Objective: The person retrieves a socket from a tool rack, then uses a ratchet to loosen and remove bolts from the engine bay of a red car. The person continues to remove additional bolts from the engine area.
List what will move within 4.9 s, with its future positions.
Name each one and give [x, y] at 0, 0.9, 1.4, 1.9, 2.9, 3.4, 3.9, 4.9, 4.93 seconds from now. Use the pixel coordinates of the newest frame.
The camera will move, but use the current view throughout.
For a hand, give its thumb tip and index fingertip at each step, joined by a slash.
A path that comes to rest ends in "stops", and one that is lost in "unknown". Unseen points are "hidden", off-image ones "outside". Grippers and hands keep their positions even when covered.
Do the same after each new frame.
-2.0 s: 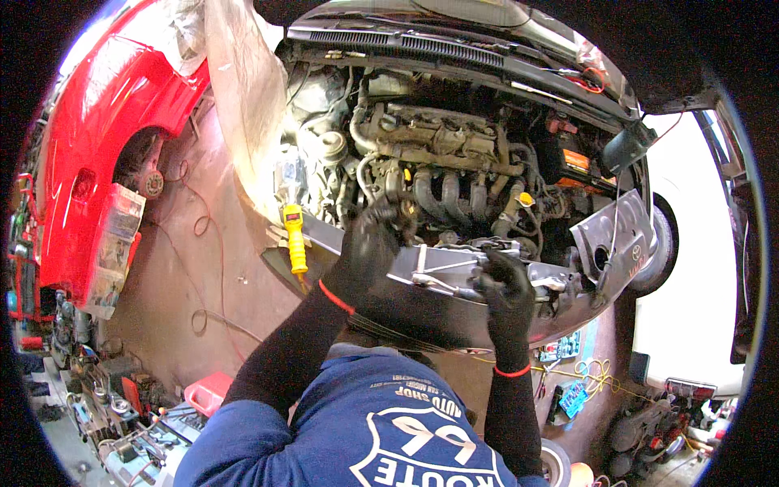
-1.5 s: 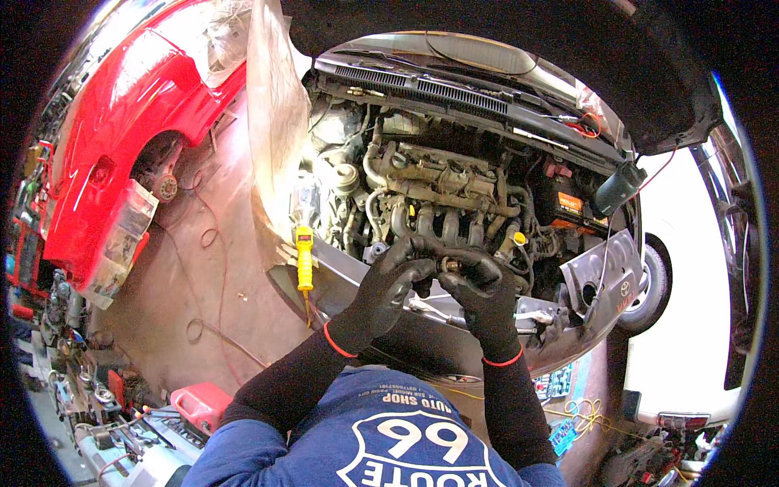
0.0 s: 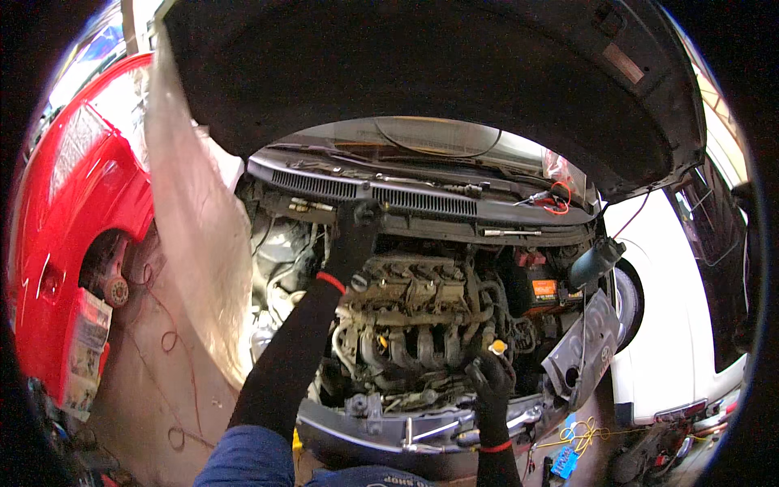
short silver wrench: [435, 430] [435, 430] [435, 430] [450, 418] [318, 337] [422, 418] [469, 420] hidden hidden
left hand: [386, 214]/[381, 207] [364, 261]/[365, 235] [388, 447]/[393, 433] [410, 446]/[410, 431] [328, 360]/[324, 359] [407, 435]/[412, 425] [451, 422]/[454, 410] [421, 422]/[427, 408] [421, 423]/[426, 409]
right hand: [469, 375]/[478, 353] [559, 415]/[558, 403] [505, 429]/[509, 419] [500, 394]/[498, 391] [455, 422]/[462, 408] [524, 441]/[533, 430] [522, 470]/[532, 463] [558, 386]/[580, 378] [558, 385]/[580, 377]

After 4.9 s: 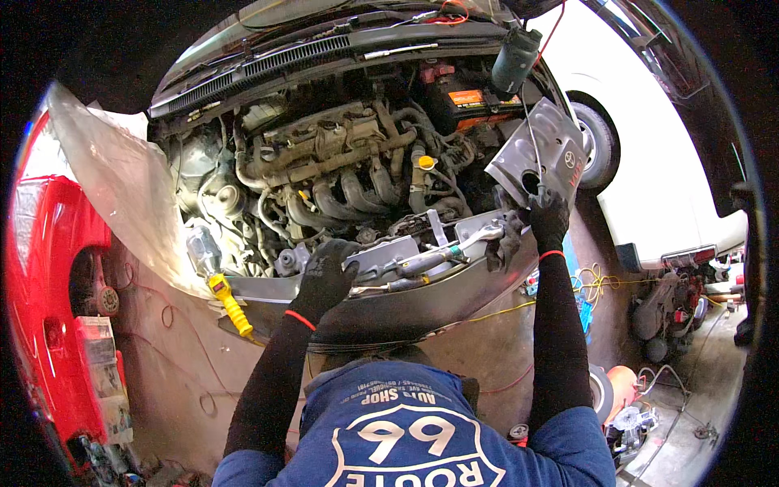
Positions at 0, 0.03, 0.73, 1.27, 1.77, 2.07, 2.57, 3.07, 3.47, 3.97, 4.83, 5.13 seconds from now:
long-handled metal wrench: hidden hidden hidden [359, 269] [312, 274] [310, 277] [310, 272] [304, 273] [257, 257] [260, 254] [318, 285] [338, 283]
left hand: [357, 263]/[358, 245] [358, 264]/[358, 246] [381, 241]/[381, 226] [310, 212]/[305, 207] [297, 241]/[291, 241] [306, 241]/[310, 240] [306, 233]/[311, 227] [300, 228]/[301, 225] unknown
right hand: [525, 204]/[550, 193] [525, 204]/[550, 192] [556, 247]/[558, 245] [458, 369]/[462, 353] [304, 317]/[292, 289] [292, 309]/[286, 285] [287, 303]/[278, 276] [286, 304]/[276, 275] [280, 303]/[271, 272] [281, 301]/[275, 269] [347, 317]/[331, 291] [424, 360]/[416, 335]

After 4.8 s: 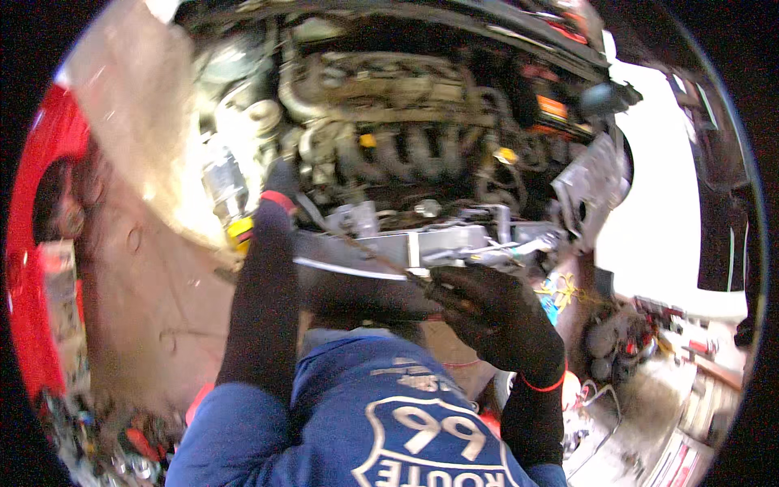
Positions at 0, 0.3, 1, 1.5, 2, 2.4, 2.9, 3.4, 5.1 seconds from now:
long-handled metal wrench: [363, 250] [403, 259] hidden hidden hidden hidden hidden hidden hidden
red-handled pliers: hidden hidden hidden hidden [517, 309] [517, 309] [513, 309] [545, 304] [302, 184]
left hand: [296, 167]/[294, 162] [296, 127]/[301, 130] [429, 232]/[419, 209] [391, 288]/[383, 270] [471, 304]/[474, 283] [485, 343]/[481, 333] [482, 323]/[472, 323] [527, 332]/[523, 328] [301, 164]/[307, 163]
right hand: [455, 320]/[440, 288] [479, 356]/[476, 330] [592, 246]/[598, 239] [577, 220]/[593, 215] [512, 329]/[518, 328] [501, 345]/[500, 346] [506, 314]/[506, 314] [529, 317]/[529, 316] [502, 240]/[515, 228]

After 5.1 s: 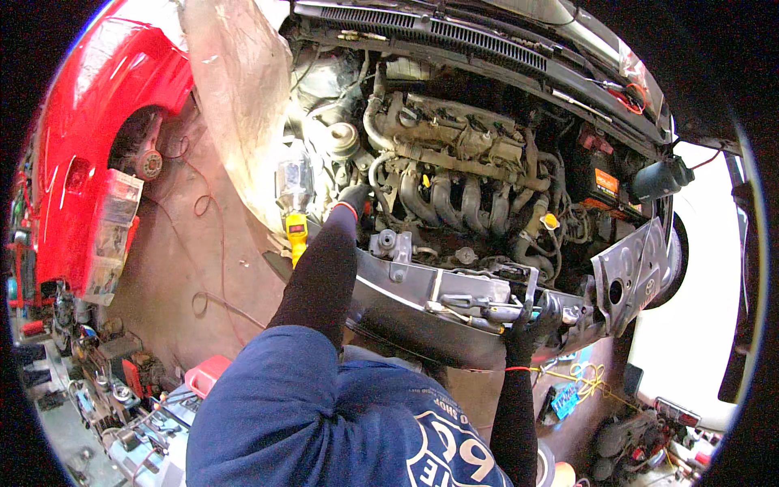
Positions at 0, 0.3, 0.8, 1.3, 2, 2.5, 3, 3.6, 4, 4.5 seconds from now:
left hand: [370, 189]/[376, 190] [379, 219]/[379, 217] [381, 220]/[382, 217] [384, 221]/[385, 220] [389, 213]/[390, 213] [391, 210]/[392, 211] [392, 208]/[394, 209] [391, 204]/[394, 206] stops

